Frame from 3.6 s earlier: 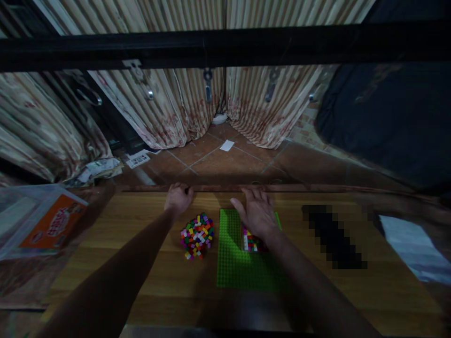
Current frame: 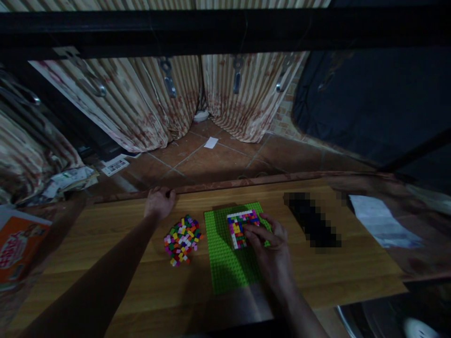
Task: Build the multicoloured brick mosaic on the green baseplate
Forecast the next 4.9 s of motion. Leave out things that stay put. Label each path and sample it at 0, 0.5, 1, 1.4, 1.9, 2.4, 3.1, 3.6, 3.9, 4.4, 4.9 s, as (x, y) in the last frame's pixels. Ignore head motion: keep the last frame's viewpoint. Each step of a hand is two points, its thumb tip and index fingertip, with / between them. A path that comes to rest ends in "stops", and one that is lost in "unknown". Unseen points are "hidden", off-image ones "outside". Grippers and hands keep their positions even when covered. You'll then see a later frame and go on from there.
small dark brick: hidden hidden hidden hidden hidden hidden (202, 240) (212, 272) (247, 246) (251, 231) (246, 226)
right hand: (249, 231)/(245, 228) (245, 230)/(247, 219) (244, 229)/(246, 217) (244, 242)/(255, 218) (242, 247)/(255, 216) (240, 244)/(234, 217) (206, 238)/(200, 238) (216, 273)/(208, 272) (254, 255)/(245, 247) (257, 234)/(249, 231) (251, 228)/(246, 225)

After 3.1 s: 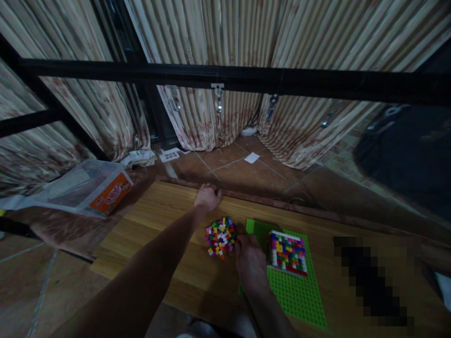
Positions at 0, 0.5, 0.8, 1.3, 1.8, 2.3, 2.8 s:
small dark brick: (237, 242) (248, 273) (289, 265) (295, 254) (288, 246) hidden hidden
right hand: (242, 242)/(235, 239) (253, 275)/(244, 272) (296, 277)/(286, 266) (302, 259)/(291, 253) (295, 250)/(287, 246) (309, 255)/(307, 249) (293, 248)/(298, 239)

